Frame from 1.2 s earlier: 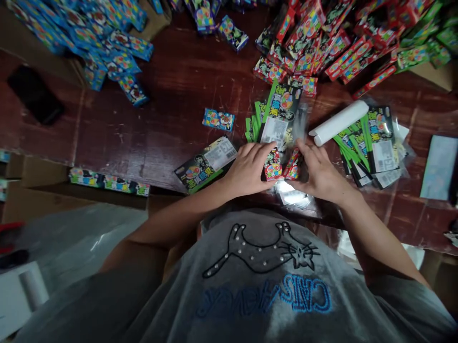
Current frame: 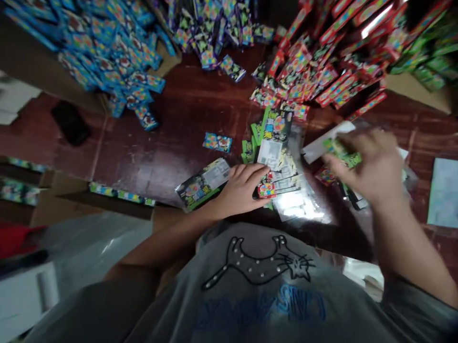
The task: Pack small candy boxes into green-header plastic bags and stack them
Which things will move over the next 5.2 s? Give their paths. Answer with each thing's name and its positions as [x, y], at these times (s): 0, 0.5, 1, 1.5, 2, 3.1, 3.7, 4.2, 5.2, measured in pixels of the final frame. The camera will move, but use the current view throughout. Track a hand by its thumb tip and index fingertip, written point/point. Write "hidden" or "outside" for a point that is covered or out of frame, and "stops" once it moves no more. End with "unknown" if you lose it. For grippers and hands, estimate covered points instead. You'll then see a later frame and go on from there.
red candy box: [266, 185] [270, 186] [267, 182] [238, 174] [226, 188] hidden hidden hidden hidden
green candy box: [342, 153] [287, 167] [282, 182] [250, 179] [234, 186] [247, 179] [242, 180] [235, 181] hidden
green-header plastic bag: [203, 184] [203, 184] [203, 184] [207, 192] [199, 195] [209, 192] [209, 196] [199, 195] [226, 204]
left hand: [268, 197]/[270, 168] [271, 197]/[272, 170] [268, 200]/[268, 159] [220, 203]/[210, 173] [214, 207]/[212, 177] [226, 202]/[220, 170] [224, 208]/[218, 177] [215, 208]/[206, 178] [229, 187]/[222, 164]
right hand: [330, 148]/[341, 132] [297, 179]/[291, 153] [276, 203]/[271, 158] [245, 192]/[240, 159] [239, 204]/[226, 172] [256, 191]/[247, 174] [225, 176]/[231, 163] [232, 198]/[229, 168] [236, 179]/[238, 170]

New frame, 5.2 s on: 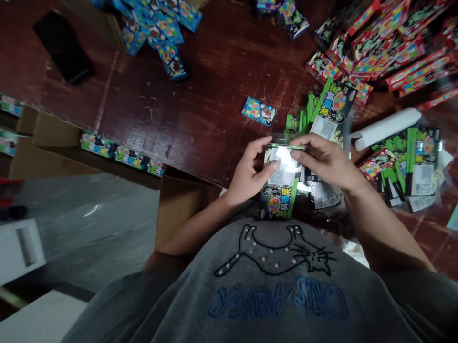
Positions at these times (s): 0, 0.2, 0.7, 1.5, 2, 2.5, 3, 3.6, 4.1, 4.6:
green-header plastic bag: [280, 181] [282, 184] [286, 186] [296, 186] [319, 173] [310, 175] [283, 122] [287, 171] [202, 125] [239, 64]
white paper roll: [387, 128] [387, 128] [387, 128] [387, 128] [390, 109] outside hidden hidden hidden hidden
green-header plastic bag: [332, 111] [332, 111] [332, 111] [332, 111] [332, 111] [332, 111] [332, 111] [332, 111] [332, 111] [327, 121]
left hand: [280, 164]/[272, 136] [280, 165]/[277, 149] [283, 152]/[281, 146] [310, 162]/[305, 157] [351, 137]/[367, 117] [337, 162]/[343, 145] [267, 104]/[252, 99] [292, 162]/[290, 146] [212, 98]/[214, 99] [249, 40]/[254, 25]
right hand: [292, 155]/[288, 147] [299, 163]/[303, 147] [307, 166]/[308, 152] [335, 169]/[327, 170] [411, 118]/[398, 109] outside [339, 186]/[368, 162] [328, 167]/[341, 157] [313, 167]/[318, 152] [301, 155]/[315, 126]

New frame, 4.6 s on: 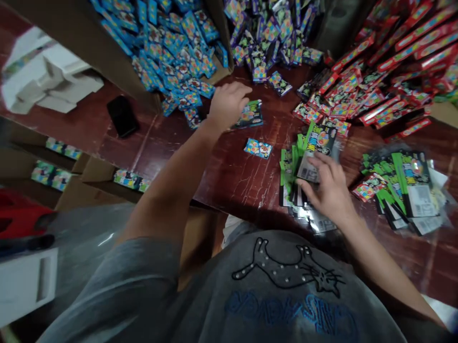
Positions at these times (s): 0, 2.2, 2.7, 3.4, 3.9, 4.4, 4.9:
blue candy box: [258, 149] [258, 149] [258, 149] [258, 149] [255, 145] [274, 138] [272, 138]
stack of green-header plastic bags: [308, 176] [361, 171] [361, 176] stops
green-header plastic bag: [316, 152] [409, 174] [281, 193] [280, 192] [291, 186] stops
red candy box: hidden [305, 113] [305, 113] [305, 113] [300, 120] [287, 132] [285, 134]
left hand: [248, 101]/[251, 92] [356, 190]/[350, 162] [281, 203]/[288, 195] [261, 176]/[252, 160] [260, 158]/[257, 134] [274, 154]/[275, 116] [275, 154]/[273, 112]
right hand: [296, 183]/[303, 158] [403, 216]/[398, 203] [288, 194]/[291, 190] [281, 182]/[286, 179] [292, 117]/[292, 114] [286, 151]/[280, 108] [280, 152]/[270, 114]

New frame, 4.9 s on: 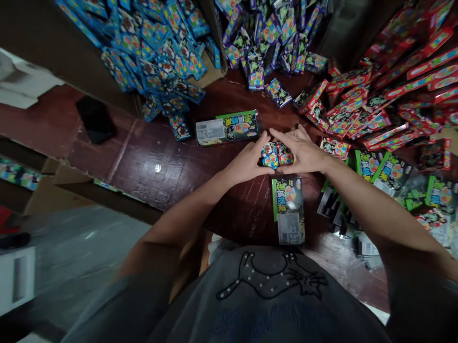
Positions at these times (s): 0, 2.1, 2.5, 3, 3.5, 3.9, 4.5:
blue candy box: [269, 155] [269, 156] [269, 156] [254, 162] stops
blue candy box: [180, 127] [237, 159] [246, 162] [231, 163] [216, 164] stops
green candy box: hidden hidden [315, 178] [317, 171] [322, 166] [315, 154] [306, 151]
purple candy box: [278, 92] [278, 92] [278, 92] [278, 92] [289, 80] [262, 135] [220, 159]
left hand: [271, 172]/[272, 128] [249, 163]/[229, 157] [258, 174]/[248, 164] [252, 167]/[260, 156] [290, 97]/[304, 61] [268, 136]/[263, 123] [231, 160]/[225, 148]

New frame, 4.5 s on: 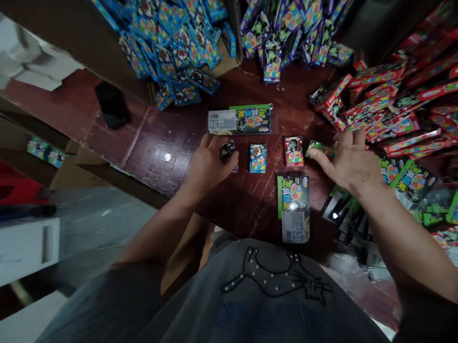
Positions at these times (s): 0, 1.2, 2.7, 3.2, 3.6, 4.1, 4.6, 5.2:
green-header plastic bag: [293, 208] [250, 219] [247, 203] [246, 198] [243, 194] [243, 196] [246, 193] [249, 190]
red candy box: [293, 152] [293, 152] [293, 152] [292, 157] [286, 187] [280, 198] hidden hidden
green candy box: [318, 151] [315, 155] [315, 155] [306, 176] [300, 192] [291, 201] [288, 196] hidden
purple candy box: [228, 152] [270, 163] [282, 211] hidden hidden hidden hidden hidden
left hand: [239, 155]/[234, 142] [270, 238]/[275, 209] [264, 223]/[269, 187] [266, 213]/[262, 178] [263, 210]/[259, 175] [265, 213]/[267, 178] [269, 212]/[270, 176] [272, 206]/[272, 171]
right hand: [310, 152]/[334, 135] [256, 173]/[255, 138] [278, 229]/[274, 192] [291, 175]/[283, 145] [283, 204]/[280, 176] [282, 217]/[273, 183] [289, 209]/[277, 182] [285, 212]/[282, 185]

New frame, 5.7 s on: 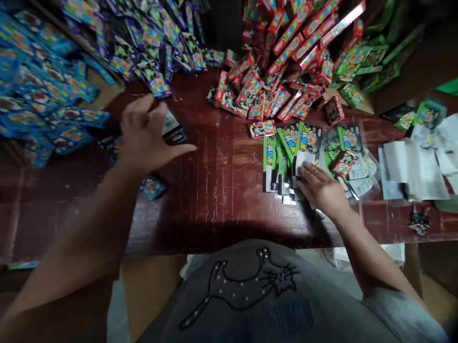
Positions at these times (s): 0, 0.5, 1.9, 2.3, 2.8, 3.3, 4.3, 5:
blue candy box: [152, 188] [152, 188] [152, 188] [150, 187] [183, 164] [231, 169] [234, 166] [227, 194]
green-header plastic bag: [306, 150] [232, 207] [212, 199] [215, 202] [215, 202] [222, 205] [190, 207] [192, 207]
purple candy box: hidden hidden hidden hidden [185, 104] [246, 169] [245, 173] [240, 194]
left hand: [197, 150]/[176, 110] [242, 192]/[244, 182] [205, 193]/[203, 186] [160, 197]/[144, 179] [189, 181]/[172, 144] [215, 218]/[229, 186] [211, 220]/[196, 187] [213, 221]/[201, 187]
right hand: [297, 185]/[299, 164] [241, 192]/[233, 167] [228, 193]/[236, 194] [176, 129]/[168, 95] [187, 121]/[172, 91] [241, 194]/[233, 150] [230, 184]/[235, 157] [232, 210]/[221, 187]

